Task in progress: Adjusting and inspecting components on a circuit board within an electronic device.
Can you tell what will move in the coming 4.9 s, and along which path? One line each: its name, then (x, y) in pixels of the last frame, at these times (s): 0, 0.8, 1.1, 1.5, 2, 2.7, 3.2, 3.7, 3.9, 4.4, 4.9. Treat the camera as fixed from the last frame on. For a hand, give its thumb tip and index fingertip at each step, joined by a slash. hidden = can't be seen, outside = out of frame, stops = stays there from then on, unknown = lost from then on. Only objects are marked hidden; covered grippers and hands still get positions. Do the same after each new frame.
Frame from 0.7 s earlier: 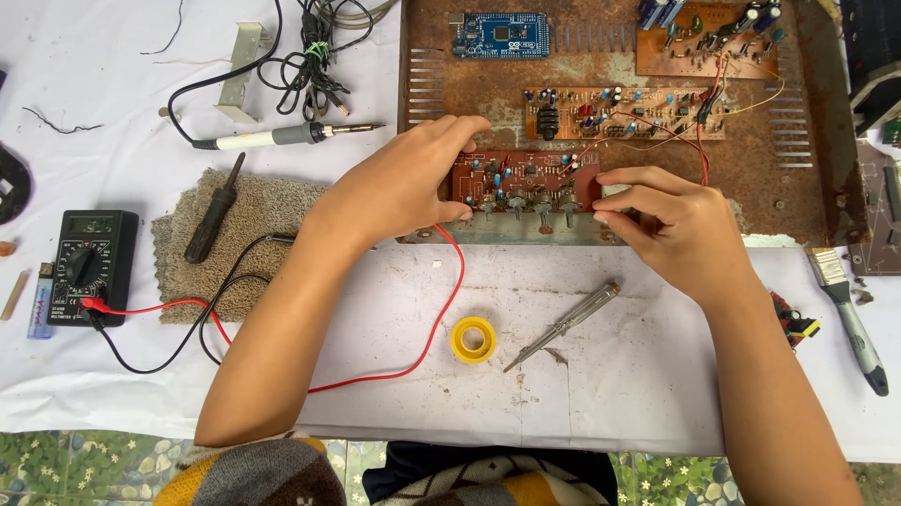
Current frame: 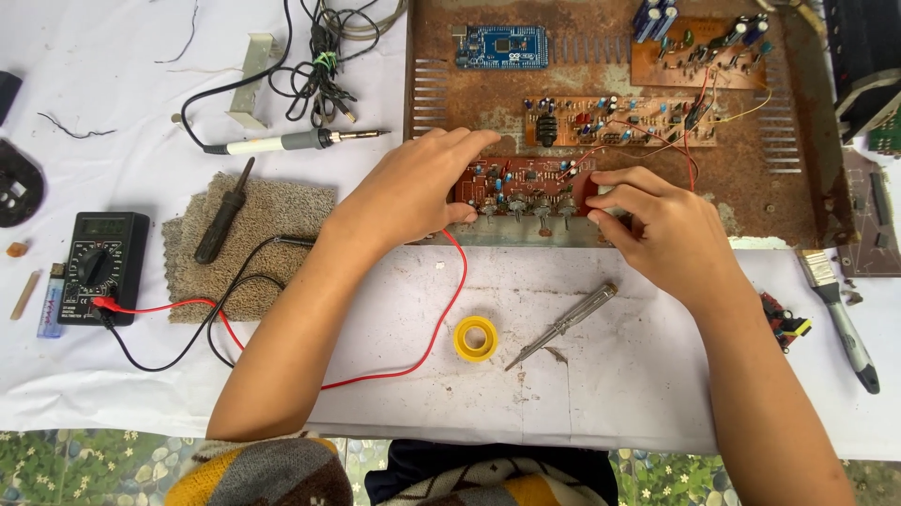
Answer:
left hand: (466, 219)/(494, 140) (477, 155)/(468, 143) (486, 188)/(460, 165) (477, 225)/(506, 135) (474, 222)/(500, 122) (558, 229)/(529, 100) (562, 230)/(533, 97) (562, 234)/(533, 102) (560, 235)/(533, 104) (555, 227)/(523, 92) (551, 220)/(517, 90)
right hand: (599, 212)/(600, 211) (873, 244)/(781, 261) outside/(843, 272) outside/(836, 270) outside/(825, 255) (739, 159)/(748, 115) (745, 152)/(761, 105) (741, 151)/(755, 105) (740, 151)/(754, 107) (858, 55)/(849, 28) (725, 83)/(781, 34)

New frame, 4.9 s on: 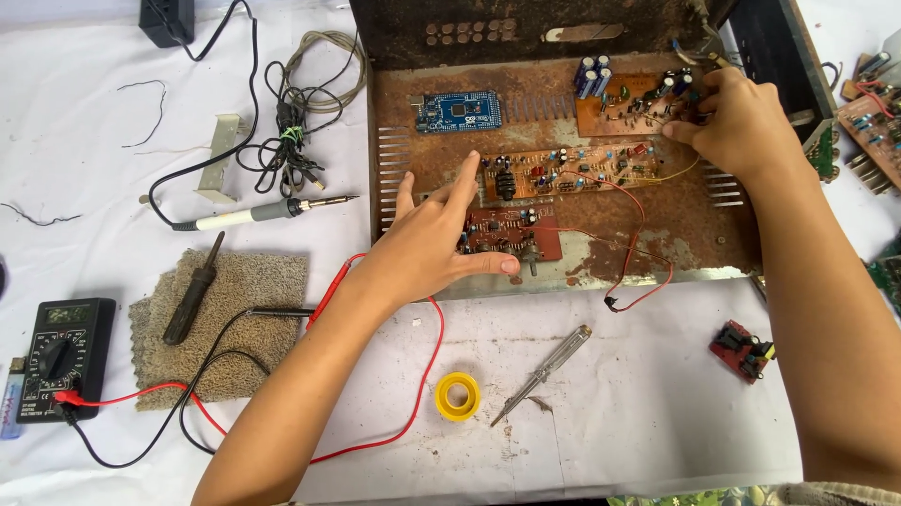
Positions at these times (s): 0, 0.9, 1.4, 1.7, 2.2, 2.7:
right hand: (664, 130)/(705, 86) (662, 136)/(716, 58) (640, 124)/(651, 46) (628, 134)/(626, 35) (627, 145)/(610, 23) (630, 148)/(608, 19)

